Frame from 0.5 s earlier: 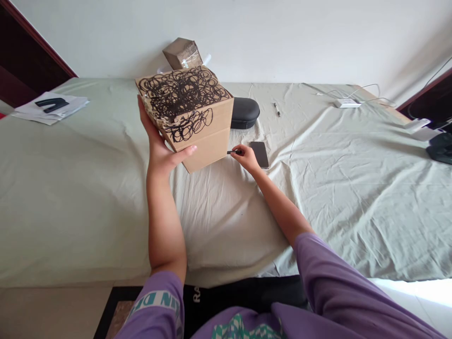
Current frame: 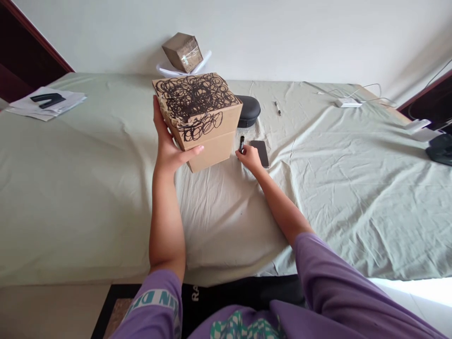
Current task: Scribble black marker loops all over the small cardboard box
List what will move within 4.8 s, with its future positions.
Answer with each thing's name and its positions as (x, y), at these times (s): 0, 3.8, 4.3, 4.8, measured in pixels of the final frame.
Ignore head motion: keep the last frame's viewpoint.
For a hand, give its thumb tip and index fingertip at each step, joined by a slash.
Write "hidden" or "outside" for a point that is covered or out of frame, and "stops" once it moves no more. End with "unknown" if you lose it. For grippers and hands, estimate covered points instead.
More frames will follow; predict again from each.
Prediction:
small cardboard box with black scribbles: (200, 121) (202, 147) stops
black marker: (242, 145) (258, 147) (252, 149) (245, 157)
left hand: (204, 156)/(157, 96) (204, 172)/(180, 143) stops
right hand: (237, 152)/(240, 156) (244, 133)/(239, 144) (240, 142)/(236, 142) (234, 150)/(233, 147)

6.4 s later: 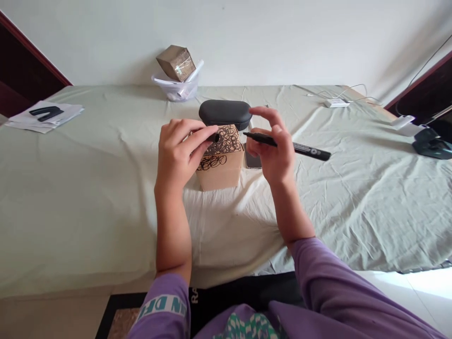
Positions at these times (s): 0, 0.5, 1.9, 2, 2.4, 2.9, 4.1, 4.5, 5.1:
small cardboard box with black scribbles: (220, 158) (220, 158) (216, 156) (215, 156) (214, 156) (208, 150) hidden hidden (203, 144)
black marker: (290, 146) (269, 151) hidden hidden (238, 169) stops
black marker cap: (214, 137) (226, 148) hidden hidden hidden hidden hidden hidden (231, 156)
smartphone: (252, 158) (252, 158) (252, 158) (252, 158) (252, 155) hidden (194, 181) (216, 160) (249, 128)
left hand: (206, 138)/(219, 128) (221, 147)/(232, 139) (206, 170)/(184, 122) (205, 169)/(183, 121) (205, 166)/(184, 120) (202, 163)/(176, 119) unknown
right hand: (265, 124)/(248, 114) (240, 137)/(233, 133) unknown

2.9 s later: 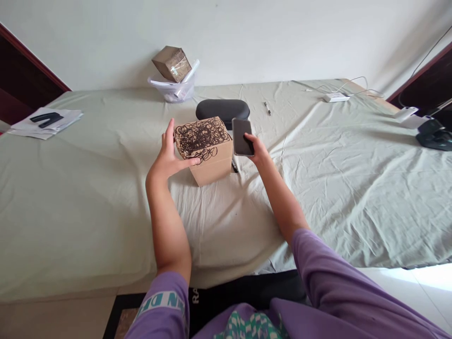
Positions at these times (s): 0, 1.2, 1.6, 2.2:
smartphone: hidden (181, 184) (211, 154) (238, 126)

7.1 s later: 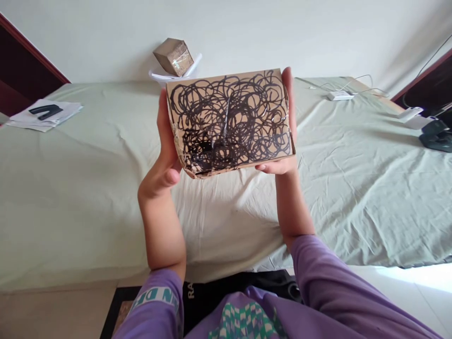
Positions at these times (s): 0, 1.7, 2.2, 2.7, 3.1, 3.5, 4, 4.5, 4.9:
small cardboard box with black scribbles: (230, 122) (227, 126) (190, 138) (191, 140) (192, 139) (195, 139) (208, 148) stops
black marker: hidden hidden (231, 154) (238, 145) (234, 147) (237, 143) (269, 123) (256, 138) (252, 137)
left hand: (177, 166)/(172, 94) (222, 171)/(174, 86) (192, 164)/(141, 100) (192, 163)/(147, 102) (193, 162)/(151, 103) (196, 160)/(156, 103) (202, 175)/(177, 112) (199, 181)/(188, 123) (198, 181)/(187, 123)
right hand: (248, 183)/(289, 71) (259, 168)/(264, 77) (233, 159)/(233, 153) (235, 145)/(237, 139) (228, 148)/(229, 148) (229, 144)/(229, 143) (259, 114)/(256, 116) (229, 131)/(232, 135) (225, 127)/(233, 136)

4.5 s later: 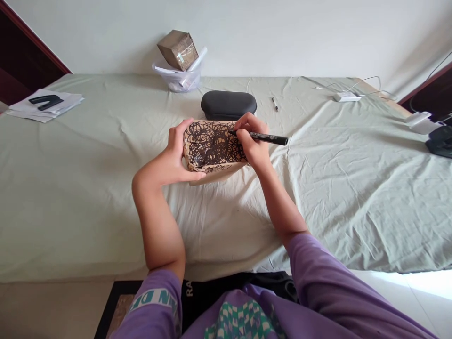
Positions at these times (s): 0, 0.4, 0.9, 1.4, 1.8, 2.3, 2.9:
small cardboard box with black scribbles: (215, 149) (214, 149) (194, 150) (199, 155) stops
black marker: (263, 137) (259, 136) (247, 139) (243, 138) (242, 145) (262, 139) (256, 132)
black marker cap: hidden hidden (234, 151) (229, 131) (211, 137) (217, 141) (227, 122)
left hand: (202, 180)/(193, 120) (200, 179)/(191, 119) (186, 167)/(163, 125) (187, 158)/(156, 113) (208, 136)/(211, 132) (215, 145)/(212, 138) (208, 146)/(193, 114)
right hand: (235, 129)/(238, 133) (231, 125)/(238, 134) (239, 128)/(235, 126) (232, 135)/(232, 126) (217, 145)/(219, 130) (242, 120)/(234, 130) (238, 119)/(237, 121)

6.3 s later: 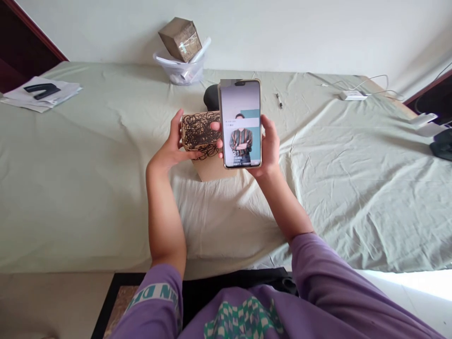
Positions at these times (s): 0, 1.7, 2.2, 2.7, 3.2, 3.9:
small cardboard box with black scribbles: (203, 143) (197, 137) (198, 136) (204, 137) (200, 123) (200, 123)
smartphone: (241, 123) hidden (254, 141) (254, 141) (254, 141) hidden
left hand: (200, 157)/(182, 108) (190, 150)/(163, 104) (190, 151)/(162, 103) (191, 152)/(168, 101) (173, 138)/(153, 96) (186, 171)/(126, 79)

